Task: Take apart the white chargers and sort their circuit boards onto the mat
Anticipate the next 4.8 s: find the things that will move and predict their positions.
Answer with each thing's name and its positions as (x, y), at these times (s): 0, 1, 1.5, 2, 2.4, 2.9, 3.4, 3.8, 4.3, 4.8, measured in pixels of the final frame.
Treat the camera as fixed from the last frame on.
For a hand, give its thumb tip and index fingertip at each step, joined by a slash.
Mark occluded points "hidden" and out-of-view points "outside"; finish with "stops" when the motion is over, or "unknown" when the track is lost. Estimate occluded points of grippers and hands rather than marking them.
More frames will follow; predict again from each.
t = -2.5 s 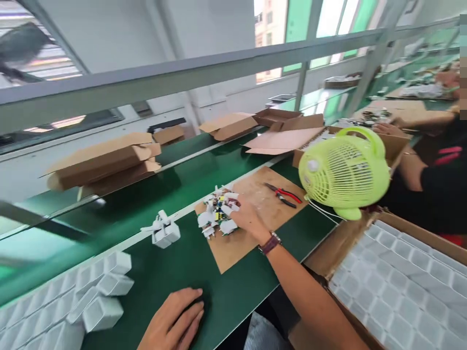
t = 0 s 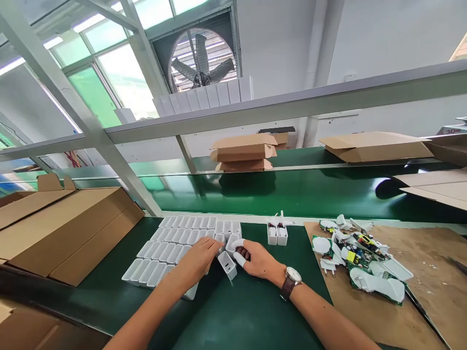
white charger shell: (227, 264) (224, 268) (224, 268) (223, 276) (211, 266) (216, 262) (215, 262) (214, 264) (213, 262) (211, 261)
white charger shell: (233, 243) (233, 232) (234, 234) (232, 230) (228, 231) stops
left hand: (211, 250)/(224, 249) (225, 212)/(225, 221) (229, 227)/(229, 222) (227, 280)/(224, 282) (205, 271)/(206, 274) (223, 251)/(222, 251) (224, 261)/(224, 251) (215, 267)/(219, 252) (215, 268)/(217, 252) (210, 269)/(214, 263)
right hand: (237, 255)/(231, 252) (236, 247)/(235, 241) (235, 245)/(236, 246) (242, 243)/(237, 238) (241, 244)/(237, 240) (241, 244)/(236, 241) (240, 245)/(233, 238) (239, 247)/(233, 236) (238, 250)/(232, 241) (233, 254)/(226, 248)

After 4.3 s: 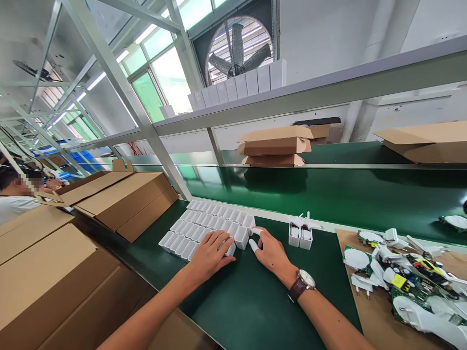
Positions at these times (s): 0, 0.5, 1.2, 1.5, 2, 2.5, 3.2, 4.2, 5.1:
white charger shell: (242, 237) (242, 237) (242, 237) (242, 237) (242, 237) (242, 237) (237, 233) (297, 281) (282, 261)
circuit board with white plug cap: (454, 223) (454, 223) (454, 223) (454, 223) (454, 223) (454, 223) (454, 223) hidden (304, 272)
left hand: (232, 254)/(235, 241) (228, 254)/(232, 250) (180, 241)/(175, 230) (160, 234)/(159, 230) (180, 196)/(185, 199) (194, 191)/(194, 198) (239, 241)/(238, 244) (279, 291)/(284, 259) (287, 278)/(283, 240)
right hand: (256, 243)/(250, 234) (250, 246)/(244, 239) (250, 248)/(244, 240) (250, 249)/(243, 239) (251, 249)/(245, 243) (250, 248)/(246, 245) (256, 251)/(250, 245) unknown

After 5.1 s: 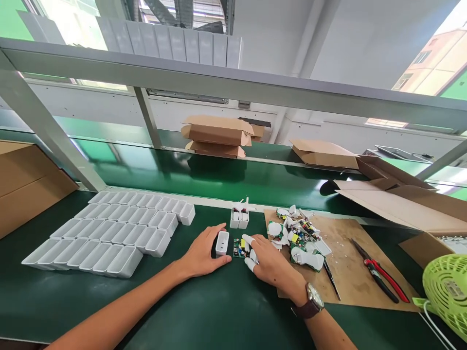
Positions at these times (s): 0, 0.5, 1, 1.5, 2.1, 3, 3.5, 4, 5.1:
circuit board with white plug cap: (242, 249) (237, 235) (228, 236) (228, 236) (230, 237) (224, 234) (228, 240) (226, 238) (234, 231)
left hand: (227, 257)/(226, 224) (225, 251)/(222, 226) (221, 249)/(224, 226) (222, 252)/(224, 226) (225, 252)/(226, 228) (224, 254)/(222, 222) (227, 265)/(217, 219) (219, 248)/(221, 229) (230, 263)/(223, 230)
right hand: (252, 257)/(243, 245) (247, 252)/(241, 236) (241, 255)/(234, 237) (240, 255)/(233, 234) (240, 256)/(234, 234) (236, 258)/(226, 245) (238, 257)/(228, 253) (232, 257)/(225, 247) (235, 248)/(232, 240)

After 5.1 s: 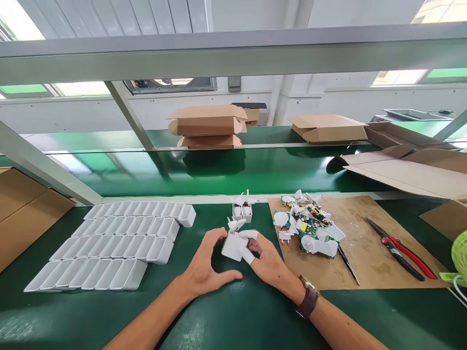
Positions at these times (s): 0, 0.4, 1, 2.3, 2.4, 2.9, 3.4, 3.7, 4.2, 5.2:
white charger shell: (233, 248) (234, 252) (234, 250) (226, 216) stops
white charger shell: (187, 216) (187, 216) (187, 216) (189, 214) (190, 214) (220, 240) (218, 241) (214, 243) (219, 246) (220, 248)
circuit board with white plug cap: (235, 231) (232, 240) hidden (227, 205) stops
circuit board with white plug cap: (281, 220) (281, 220) (281, 220) (281, 220) (281, 220) (277, 219) (266, 226) (246, 246) (244, 246) (230, 245)
left hand: (236, 263)/(224, 231) (236, 263)/(228, 234) (235, 261)/(226, 234) (207, 223)/(208, 207) (193, 220)/(195, 213) (221, 250)/(220, 251) (223, 250)/(220, 251) (219, 253)/(218, 254) (224, 259)/(220, 229) (219, 253)/(221, 228)
right hand: (239, 247)/(235, 239) (239, 244)/(233, 246) (238, 244)/(232, 247) (239, 260)/(229, 255) (240, 256)/(231, 250) (277, 223)/(271, 216) (267, 226)/(256, 213) (249, 239)/(241, 231) (259, 248)/(242, 237) (249, 258)/(237, 238)

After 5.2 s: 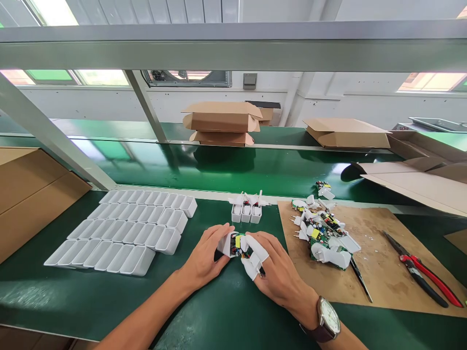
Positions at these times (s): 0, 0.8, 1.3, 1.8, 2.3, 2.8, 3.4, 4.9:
white charger shell: (227, 245) (228, 246) (232, 252) (237, 248) (238, 248) (237, 247) (232, 245) (229, 247)
circuit board with white plug cap: (239, 244) (240, 245) (243, 255) (232, 256) (230, 256) (227, 243) (229, 236) (226, 245)
circuit board with white plug cap: (324, 190) (324, 190) (324, 190) (293, 188) (316, 190) (306, 206) stops
left hand: (225, 250)/(230, 226) (228, 252)/(231, 228) (234, 259)/(235, 229) (230, 261)/(234, 229) (229, 259)/(233, 231) (228, 248)/(223, 219) (228, 253)/(214, 216) (227, 248)/(218, 220)
right hand: (256, 259)/(247, 238) (258, 260)/(245, 240) (245, 266)/(242, 242) (296, 195)/(296, 193) (329, 190)/(313, 181) (307, 244)/(289, 232) (242, 253)/(232, 241) (240, 254)/(235, 245)

